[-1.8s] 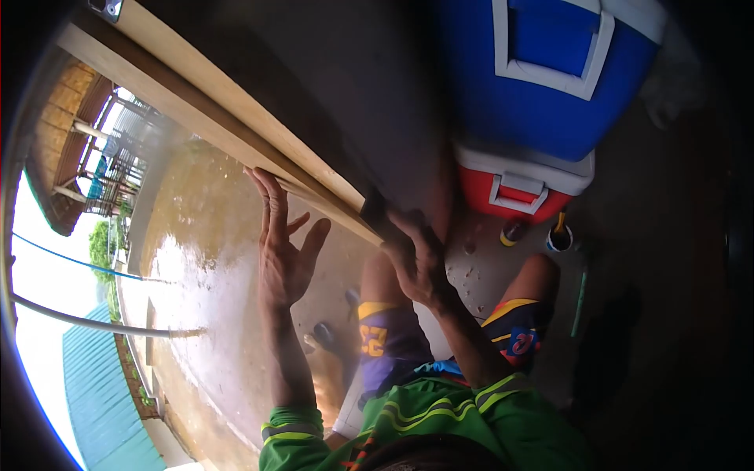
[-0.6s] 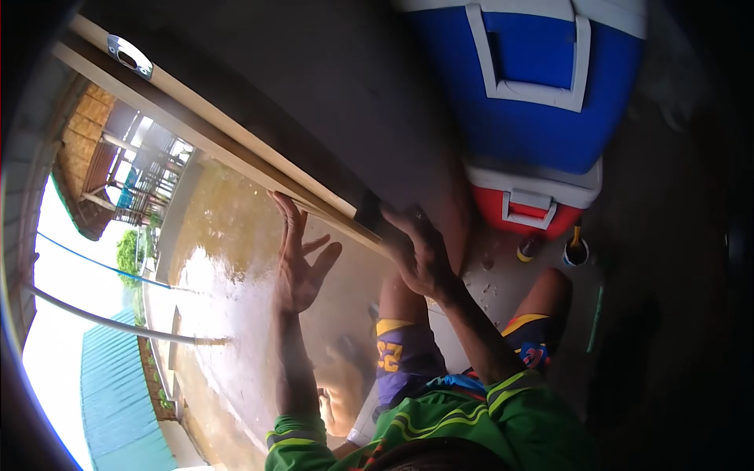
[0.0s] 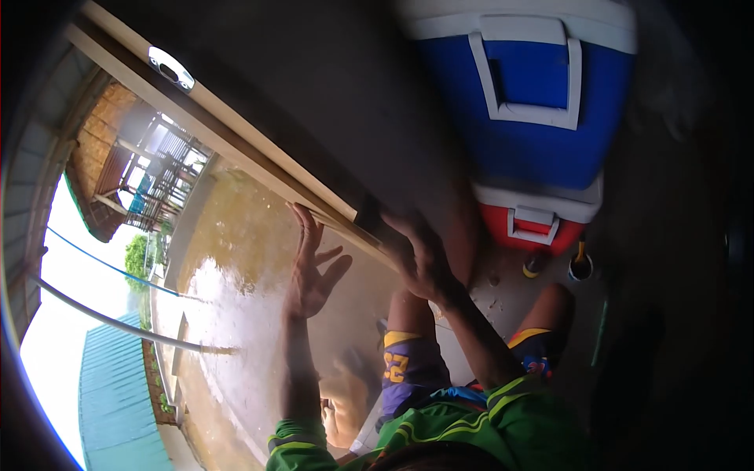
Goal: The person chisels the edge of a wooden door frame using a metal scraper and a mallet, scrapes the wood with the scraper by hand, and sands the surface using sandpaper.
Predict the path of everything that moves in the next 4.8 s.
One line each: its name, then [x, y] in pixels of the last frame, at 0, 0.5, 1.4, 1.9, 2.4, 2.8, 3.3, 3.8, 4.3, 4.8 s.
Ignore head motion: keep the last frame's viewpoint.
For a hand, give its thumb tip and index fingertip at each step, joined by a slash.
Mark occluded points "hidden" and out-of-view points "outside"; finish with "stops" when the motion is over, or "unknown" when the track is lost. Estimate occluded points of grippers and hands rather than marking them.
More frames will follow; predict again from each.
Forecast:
flat metal scraper blade: [372, 219] [448, 272] [406, 254] [406, 247] [401, 248] [380, 234] [395, 238] [465, 280] [430, 272] [426, 264]
left hand: [348, 259]/[298, 203] [356, 223]/[336, 176] [299, 190]/[242, 141] [304, 185]/[249, 148] unknown
right hand: [379, 238]/[380, 205] [446, 285]/[451, 263] [414, 273]/[416, 246] [410, 267]/[414, 240] [401, 266]/[404, 236] [396, 257]/[396, 226] [403, 261]/[402, 230] [462, 295]/[468, 276] [431, 285]/[435, 266] [430, 278]/[434, 259]

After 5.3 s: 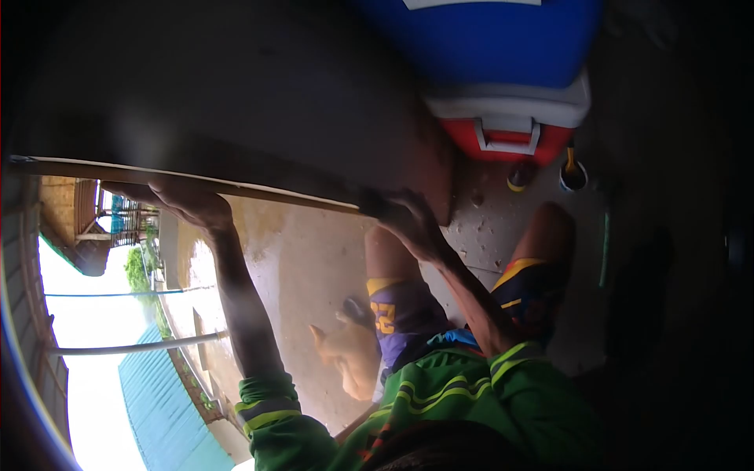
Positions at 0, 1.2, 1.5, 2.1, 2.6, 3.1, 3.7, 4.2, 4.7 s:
flat metal scraper blade: [373, 204] [439, 222] [442, 222] [402, 217] [394, 212] [379, 209] [438, 229] [412, 231] [407, 226]
left hand: [181, 170]/[135, 152] [322, 199]/[289, 163] [396, 265]/[400, 252] [190, 191]/[136, 180] [226, 181]/[168, 171] [215, 173]/[164, 172] [222, 184]/[162, 166] [238, 176]/[170, 176] [229, 182]/[172, 177]
right hand: [379, 217]/[381, 197] [436, 216]/[436, 219] [439, 238]/[436, 209] [400, 227]/[398, 210] [398, 224]/[399, 208] [389, 217]/[391, 200] [432, 238]/[436, 224] [411, 241]/[415, 217] [405, 238]/[411, 219]

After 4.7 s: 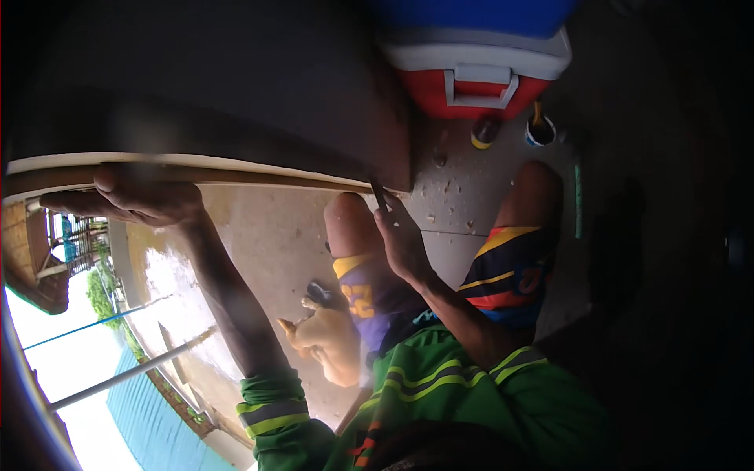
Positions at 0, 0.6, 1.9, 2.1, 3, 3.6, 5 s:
flat metal scraper blade: [379, 194] [372, 188] [385, 193] [382, 196] [391, 196] [389, 187] [444, 200]
left hand: [151, 163]/[74, 170] [128, 176]/[61, 181] [158, 169]/[106, 176] [168, 166]/[110, 176] [169, 167]/[71, 168] [181, 157]/[87, 143] [402, 184]/[405, 145]
right hand: [380, 208]/[382, 186] [366, 208]/[373, 183] [382, 205]/[384, 189] [381, 206]/[384, 189] [391, 204]/[391, 190] [391, 202]/[387, 185] [440, 205]/[442, 191]

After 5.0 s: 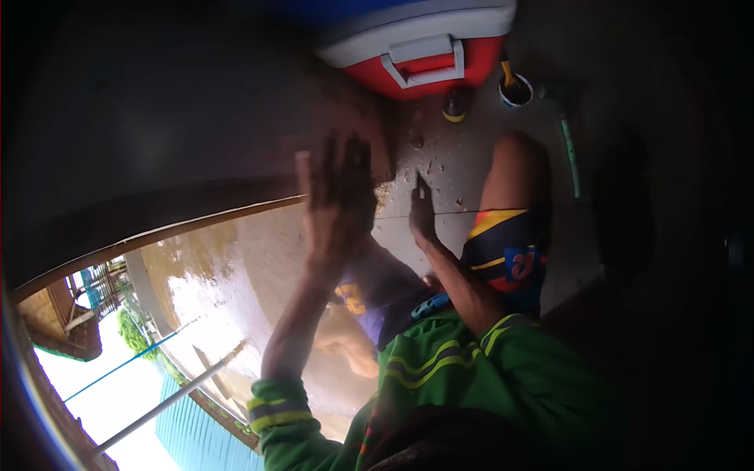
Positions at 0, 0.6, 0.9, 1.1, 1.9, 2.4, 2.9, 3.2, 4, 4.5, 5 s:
flat metal scraper blade: [421, 185] [375, 187] [382, 185] [377, 187] [380, 187] [386, 183] [387, 183] [389, 185] [393, 188] [398, 182] [392, 183]
left hand: [350, 188]/[340, 151] [209, 274]/[165, 257] [139, 224]/[110, 224] [147, 224]/[118, 228] [154, 217]/[122, 246] [161, 217]/[126, 241] [159, 220]/[124, 242] [157, 225]/[122, 247] [148, 239]/[111, 258] [134, 253]/[97, 270] [146, 243]/[103, 258]
right hand: [417, 191]/[418, 176] [373, 198]/[374, 182] [379, 195]/[377, 180] [378, 194]/[377, 181] [383, 195]/[378, 178] [385, 189]/[383, 175] [387, 191]/[386, 176] [389, 194]/[389, 182] [389, 189]/[389, 182] [393, 177]/[391, 178] [388, 178]/[386, 183]

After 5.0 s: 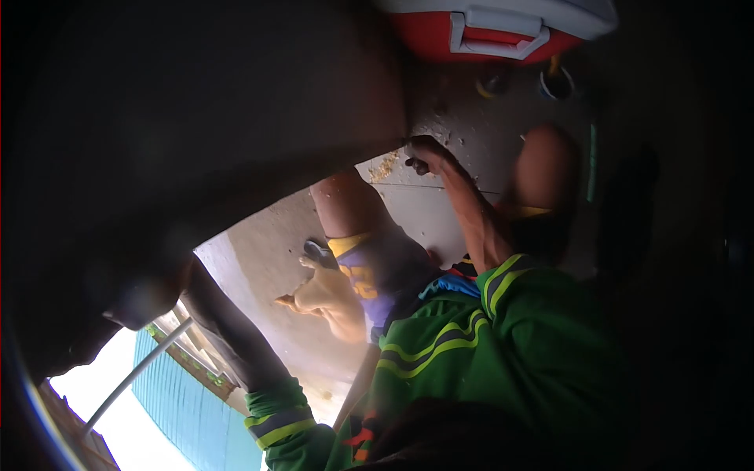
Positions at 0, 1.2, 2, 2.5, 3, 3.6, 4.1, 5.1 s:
flat metal scraper blade: [409, 151] [444, 190] [462, 165] [364, 258] [180, 302] [152, 284] [171, 316] [165, 262]
left hand: [121, 253]/[69, 282] [402, 184]/[342, 166] [366, 212]/[260, 209] [306, 289]/[304, 242] [167, 327]/[198, 270] [144, 303]/[192, 272] [198, 372]/[176, 298] [162, 293]/[210, 260]
right hand: [406, 145]/[402, 149] [447, 174]/[441, 162] [449, 188]/[455, 139] [343, 261]/[361, 197] [243, 339]/[199, 284] [197, 325]/[174, 289] [236, 345]/[180, 300] [202, 311]/[203, 280]

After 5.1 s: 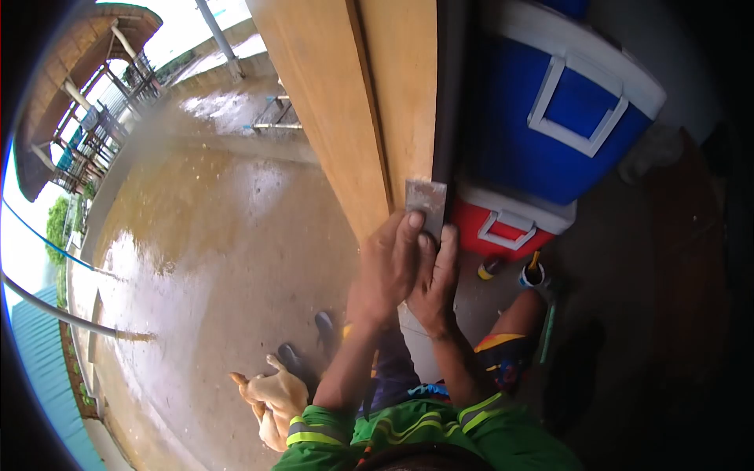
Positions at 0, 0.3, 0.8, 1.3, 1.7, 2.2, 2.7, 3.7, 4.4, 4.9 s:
flat metal scraper blade: [425, 208] [427, 208] [426, 205] [425, 205] [425, 204] [421, 245] [457, 295] [583, 137] [341, 163] [365, 164]
left hand: [414, 216]/[418, 230] [419, 220]/[420, 228] [424, 214]/[422, 227] [419, 218]/[420, 234] [416, 214]/[424, 233] [415, 247]/[418, 245] [439, 300]/[447, 287] [399, 150]/[266, 97] [395, 166]/[280, 101] [393, 165]/[280, 103]
right hand: [425, 237]/[423, 230] [427, 236]/[425, 234] [419, 234]/[431, 211] [422, 237]/[425, 224] [423, 238]/[424, 228] [434, 276]/[432, 253] [476, 308]/[468, 284] [683, 91]/[616, 129] [259, 41]/[334, 105] [322, 65]/[388, 124]

